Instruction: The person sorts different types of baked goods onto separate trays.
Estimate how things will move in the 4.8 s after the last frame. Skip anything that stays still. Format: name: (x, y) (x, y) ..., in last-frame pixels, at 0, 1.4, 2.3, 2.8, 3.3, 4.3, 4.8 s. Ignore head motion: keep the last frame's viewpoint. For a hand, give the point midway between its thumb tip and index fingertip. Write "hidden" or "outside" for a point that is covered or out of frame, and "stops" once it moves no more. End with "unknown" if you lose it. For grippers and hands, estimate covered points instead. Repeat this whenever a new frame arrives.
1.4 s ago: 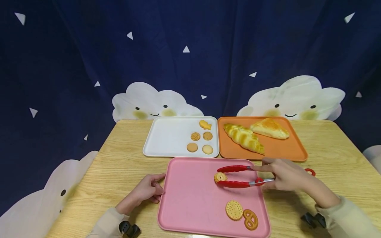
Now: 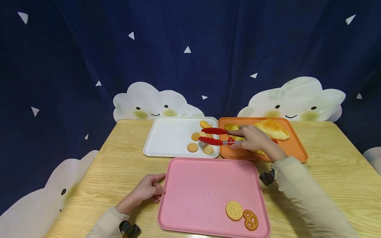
red kitchen tongs: (231, 138) (210, 128) (215, 132) (222, 141) (229, 148) (250, 167) (259, 181)
small scalloped cookie: (202, 136) (191, 126) stops
right hand: (232, 140) (212, 130) (217, 135) (225, 142) (230, 148) (251, 167) (260, 181)

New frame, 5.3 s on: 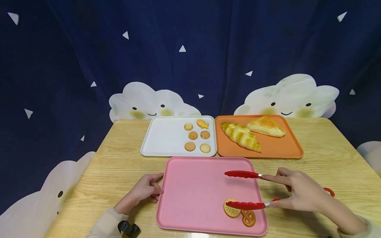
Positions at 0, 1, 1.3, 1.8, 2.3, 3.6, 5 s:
red kitchen tongs: (266, 190) (265, 198) (265, 192) (259, 182) (248, 172) (219, 145) (195, 141)
large round dotted cracker: (232, 208) (232, 202) (230, 194) (226, 184) (217, 173) (191, 147) (175, 145)
right hand: (265, 190) (263, 200) (263, 194) (256, 184) (247, 173) (217, 146) (193, 142)

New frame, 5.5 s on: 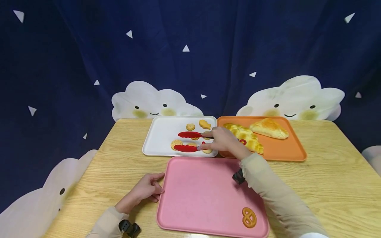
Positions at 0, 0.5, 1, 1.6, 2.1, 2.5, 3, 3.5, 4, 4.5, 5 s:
red kitchen tongs: (202, 141) (210, 148) (223, 155) (239, 166) (254, 177) (268, 190) (281, 204) (285, 208) (284, 206) (278, 195) (263, 180)
brown pretzel cookie: (249, 218) (249, 218) (249, 218) (249, 218) (249, 218) (249, 218) (249, 218) (249, 213) (247, 209) (242, 197) (230, 178)
right hand: (201, 142) (209, 149) (223, 156) (238, 167) (252, 177) (267, 191) (280, 205) (285, 210) (283, 208) (277, 197) (262, 181)

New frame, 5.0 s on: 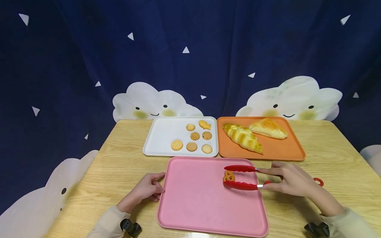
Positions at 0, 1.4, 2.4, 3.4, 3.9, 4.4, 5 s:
red kitchen tongs: (262, 178) (236, 143) (210, 131) (202, 132) (212, 133) (225, 139) (249, 152)
brown pretzel cookie: (229, 177) (210, 143) (189, 131) (183, 134) stops
right hand: (261, 180) (236, 144) (208, 131) (200, 132) (211, 132) (225, 139) (250, 153)

